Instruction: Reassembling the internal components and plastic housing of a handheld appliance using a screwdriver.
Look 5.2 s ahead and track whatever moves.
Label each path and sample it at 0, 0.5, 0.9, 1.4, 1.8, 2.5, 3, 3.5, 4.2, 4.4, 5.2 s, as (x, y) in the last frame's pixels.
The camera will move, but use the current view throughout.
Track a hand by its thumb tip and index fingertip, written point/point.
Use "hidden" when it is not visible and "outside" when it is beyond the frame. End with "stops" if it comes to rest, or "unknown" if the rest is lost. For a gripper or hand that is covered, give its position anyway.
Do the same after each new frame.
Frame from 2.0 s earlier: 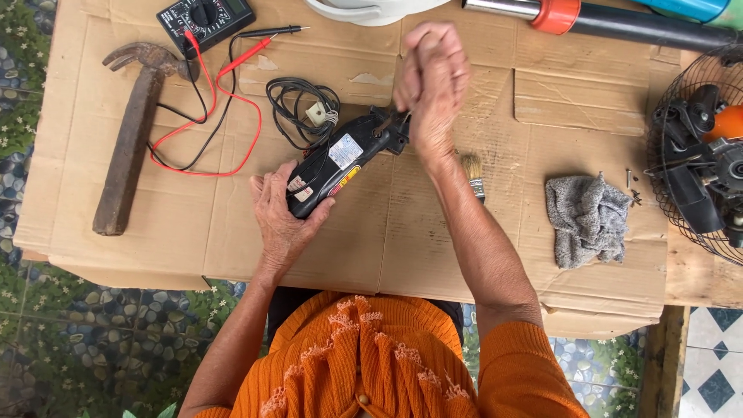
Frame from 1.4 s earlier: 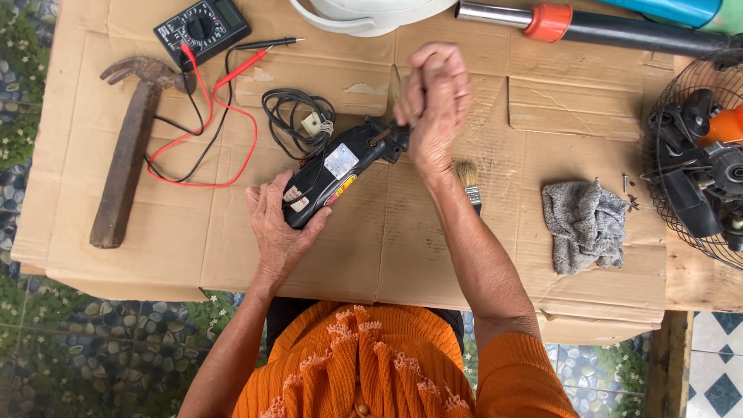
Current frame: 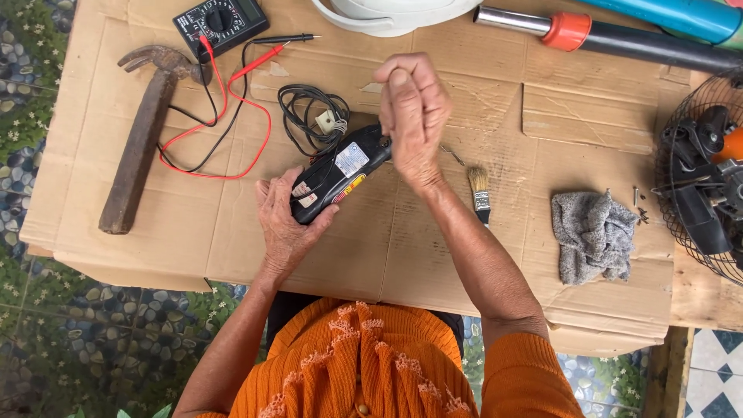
black plastic appliance housing with stickers: (346, 166) (354, 170) (385, 166) (388, 166) (392, 168) (389, 168) (385, 171) (386, 170) (388, 166) stops
black-handled screwdriver: (387, 140) (397, 144) (436, 140) (448, 152) (469, 143) (448, 160) (445, 162) (445, 162) (468, 127) (468, 133) (468, 120)
left hand: (339, 205)/(301, 171) (346, 205)/(308, 171) (368, 200)/(344, 157) (365, 195)/(353, 145) (365, 196)/(355, 145) (363, 196)/(354, 145) (356, 196)/(340, 145) (363, 197)/(338, 150) (366, 185)/(339, 140) (366, 184)/(339, 140) (363, 184)/(344, 137)
right hand: (412, 72)/(389, 77) (417, 80)/(396, 89) (466, 68)/(442, 76) (482, 87)/(458, 89) (514, 83)/(485, 81) (485, 102)/(453, 104) (478, 103)/(453, 105) (492, 107)/(467, 111) (510, 49)/(491, 57) (511, 54)/(493, 69) (502, 44)/(488, 49)

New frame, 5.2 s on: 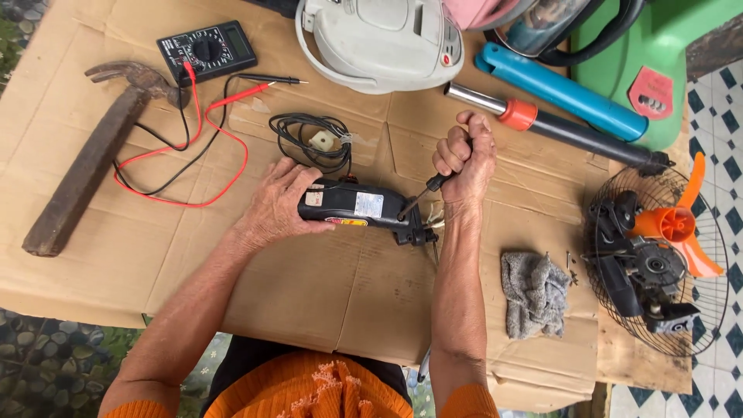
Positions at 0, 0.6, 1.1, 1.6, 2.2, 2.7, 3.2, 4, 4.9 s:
black-handled screwdriver: (440, 179) (422, 210) (446, 184) (442, 203) (426, 190) (392, 224) (444, 193) (356, 266) (443, 274)
right hand: (473, 120)/(462, 121) (453, 161)/(432, 164) (480, 133)/(472, 133) (499, 159)/(493, 155) (450, 142)/(432, 139) (341, 233)/(340, 218) (485, 143)/(477, 140) (328, 256)/(326, 253) (411, 245)/(409, 245)

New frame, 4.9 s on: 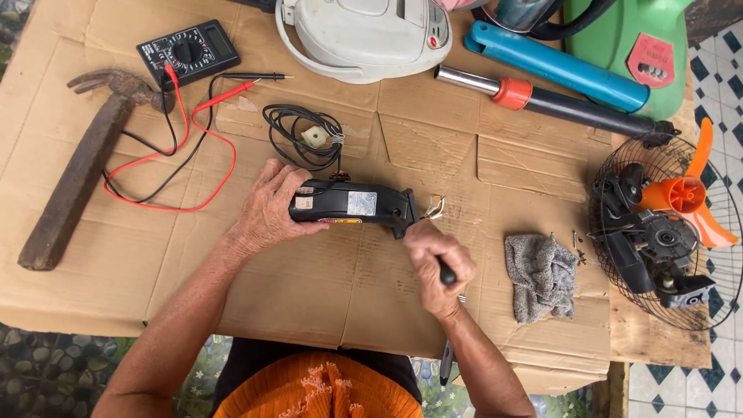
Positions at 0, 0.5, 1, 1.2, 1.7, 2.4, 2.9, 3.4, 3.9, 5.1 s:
black-handled screwdriver: (439, 265) (447, 252) (455, 213) (450, 221) (401, 205) (426, 243) (446, 195) (457, 180) (415, 214) hidden
right hand: (404, 238)/(402, 237) (419, 229)/(411, 225) (526, 189)/(510, 174) (510, 214)/(490, 217) (418, 189)/(395, 181) (413, 249)/(408, 237) (451, 178)/(441, 179) (466, 158)/(481, 152) (401, 210)/(406, 201) (365, 179)/(366, 165)

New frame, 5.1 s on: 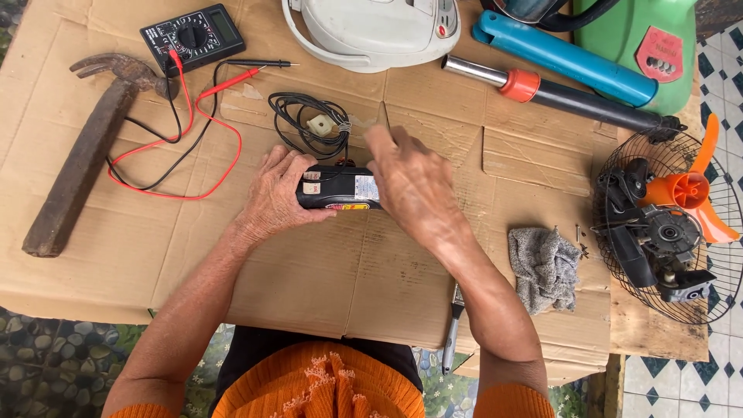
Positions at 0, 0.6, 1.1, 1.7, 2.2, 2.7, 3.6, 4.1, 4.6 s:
black-handled screwdriver: hidden (458, 158) (446, 206) (470, 205) (465, 167) (413, 161) (482, 205) (461, 188) (428, 186)
right hand: (373, 167)/(375, 153) (453, 138)/(475, 126) (431, 210)/(448, 204) (477, 203)/(502, 206) (457, 165)/(480, 147) (397, 169)/(407, 145) (492, 196)/(521, 200) (461, 177)/(491, 173) (410, 185)/(433, 171)

